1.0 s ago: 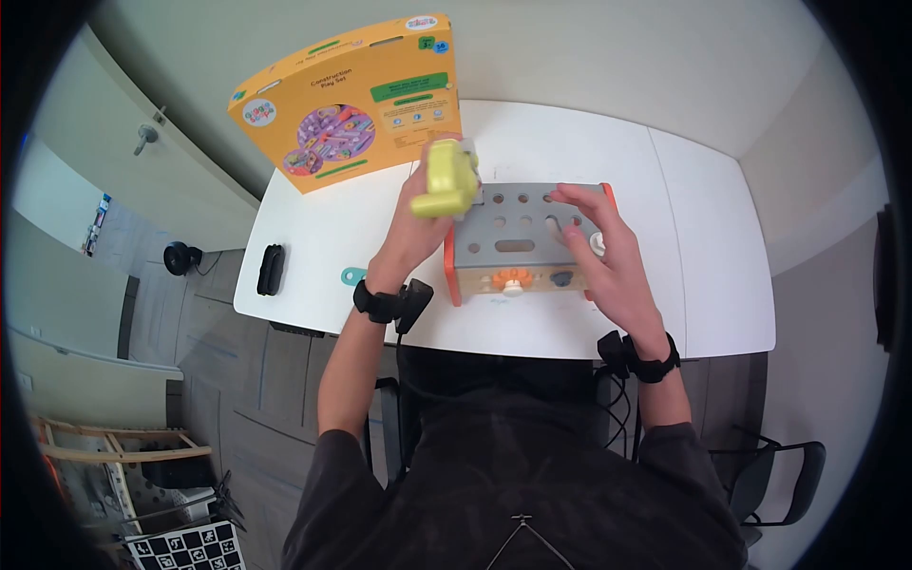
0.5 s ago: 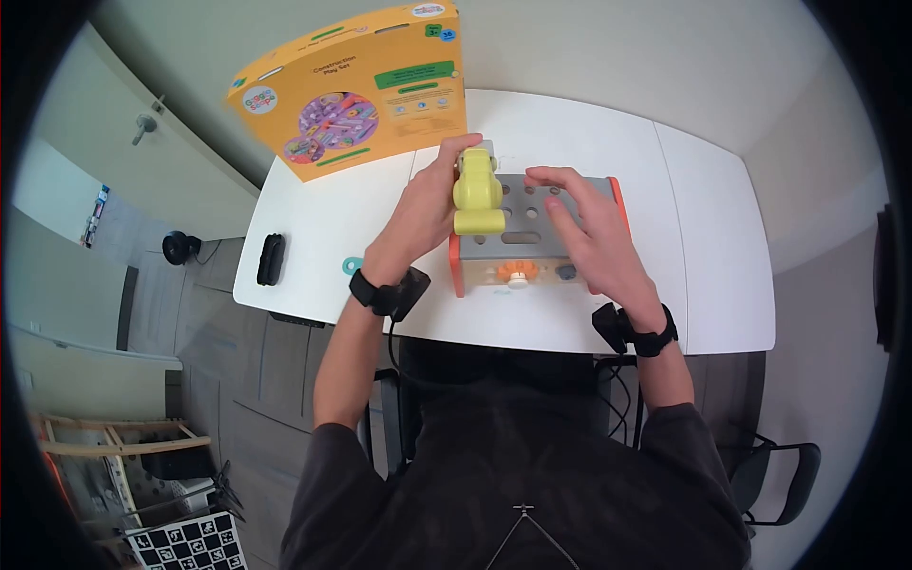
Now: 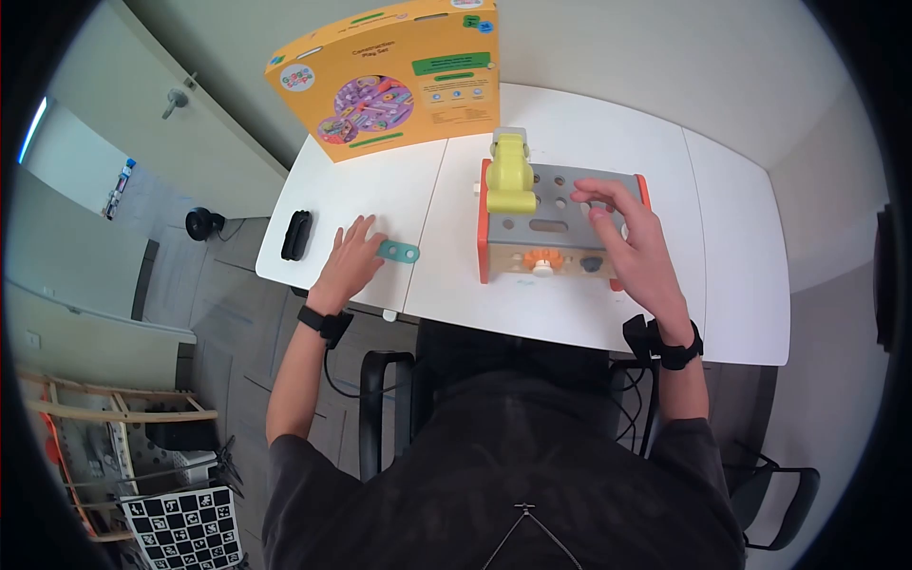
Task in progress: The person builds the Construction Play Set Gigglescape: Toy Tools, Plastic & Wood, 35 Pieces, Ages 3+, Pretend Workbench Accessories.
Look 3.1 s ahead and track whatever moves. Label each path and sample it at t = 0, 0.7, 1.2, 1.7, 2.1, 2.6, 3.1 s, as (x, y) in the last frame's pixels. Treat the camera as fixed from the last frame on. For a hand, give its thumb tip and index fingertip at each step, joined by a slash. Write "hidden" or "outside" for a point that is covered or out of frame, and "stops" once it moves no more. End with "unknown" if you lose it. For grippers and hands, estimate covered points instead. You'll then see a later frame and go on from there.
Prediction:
lime green toy miter saw: (510, 172) (510, 172) (510, 172) (510, 175) (507, 192) (509, 185) (509, 171)
teal three-hole strip: (393, 251) (441, 186) (509, 219) (505, 219) (512, 218) (510, 226) (510, 226)
left hand: (378, 262)/(382, 236) (431, 203)/(425, 182) (489, 233)/(494, 201) (487, 235)/(493, 198) (486, 235)/(474, 168) (479, 229)/(462, 171) (317, 249)/(294, 238)
right hand: (597, 211)/(580, 186) (589, 199)/(575, 191) (549, 195)/(560, 264) (530, 189)/(546, 269) (519, 237)/(537, 304) (531, 215)/(535, 298) (642, 222)/(619, 298)

